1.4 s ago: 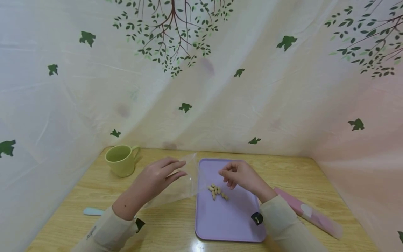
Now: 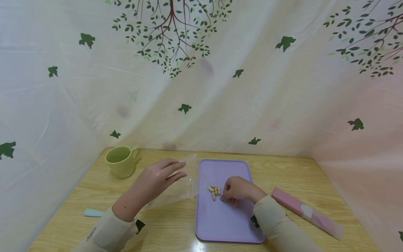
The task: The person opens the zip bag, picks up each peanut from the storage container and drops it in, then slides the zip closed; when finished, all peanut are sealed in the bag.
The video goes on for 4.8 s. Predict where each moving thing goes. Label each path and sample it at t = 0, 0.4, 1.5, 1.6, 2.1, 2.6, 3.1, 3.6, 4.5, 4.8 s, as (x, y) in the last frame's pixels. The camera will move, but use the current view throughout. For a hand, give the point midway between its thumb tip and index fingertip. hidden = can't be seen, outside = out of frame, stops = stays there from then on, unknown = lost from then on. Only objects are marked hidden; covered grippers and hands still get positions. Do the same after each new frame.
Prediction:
peanut in shell: (224, 198) (222, 199) (216, 171) (214, 171) (204, 180) hidden hidden hidden hidden hidden
right hand: (225, 199) (225, 199) (216, 174) (214, 174) (206, 177) (211, 170) (219, 168) (221, 172) (222, 190) (221, 191)

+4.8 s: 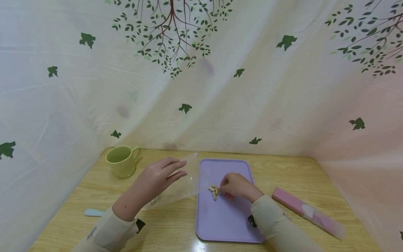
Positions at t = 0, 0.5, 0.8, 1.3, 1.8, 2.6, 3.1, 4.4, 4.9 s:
peanut in shell: (220, 191) (219, 191) (219, 190) (219, 191) (219, 176) (206, 173) hidden hidden hidden
right hand: (221, 191) (221, 191) (220, 191) (222, 189) (218, 175) (207, 174) (208, 174) (219, 178) (218, 189)

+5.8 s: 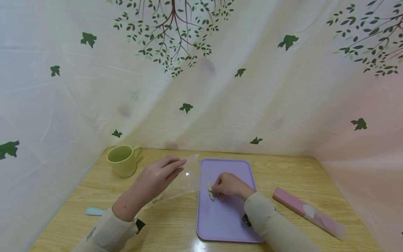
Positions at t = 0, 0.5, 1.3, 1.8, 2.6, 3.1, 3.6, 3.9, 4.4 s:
peanut in shell: (215, 191) (218, 188) (219, 169) hidden hidden hidden hidden hidden hidden
right hand: (215, 193) (219, 187) (219, 171) (210, 174) (214, 167) (220, 163) (219, 174) (217, 181) (215, 185)

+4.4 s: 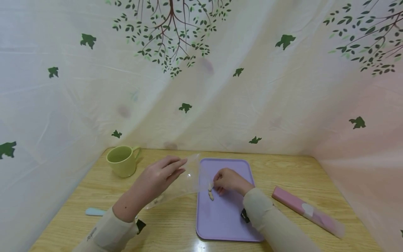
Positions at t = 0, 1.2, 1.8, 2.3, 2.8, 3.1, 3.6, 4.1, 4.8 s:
peanut in shell: (213, 185) (218, 174) (214, 169) (208, 177) hidden hidden hidden hidden hidden
right hand: (215, 185) (218, 174) (215, 171) (208, 177) (209, 176) (212, 170) (218, 163) (215, 169) (212, 185)

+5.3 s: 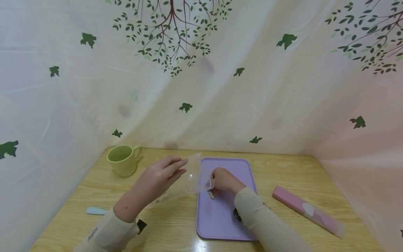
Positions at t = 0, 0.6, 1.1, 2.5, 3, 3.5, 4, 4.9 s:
peanut in shell: (210, 188) (213, 183) (214, 161) hidden hidden hidden hidden hidden
right hand: (211, 186) (212, 180) (214, 162) (210, 170) (216, 167) (215, 171) (214, 184) (211, 195)

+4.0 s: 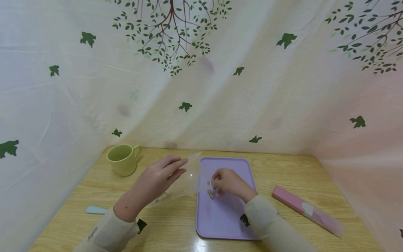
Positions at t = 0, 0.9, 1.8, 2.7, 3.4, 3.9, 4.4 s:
peanut in shell: (212, 195) (210, 195) (216, 181) (209, 174) hidden hidden hidden
left hand: (187, 166) (187, 167) (187, 167) (187, 167) (187, 167) (185, 164) (180, 156)
right hand: (213, 183) (211, 194) (216, 180) (211, 172) (208, 174) (210, 173) (201, 178)

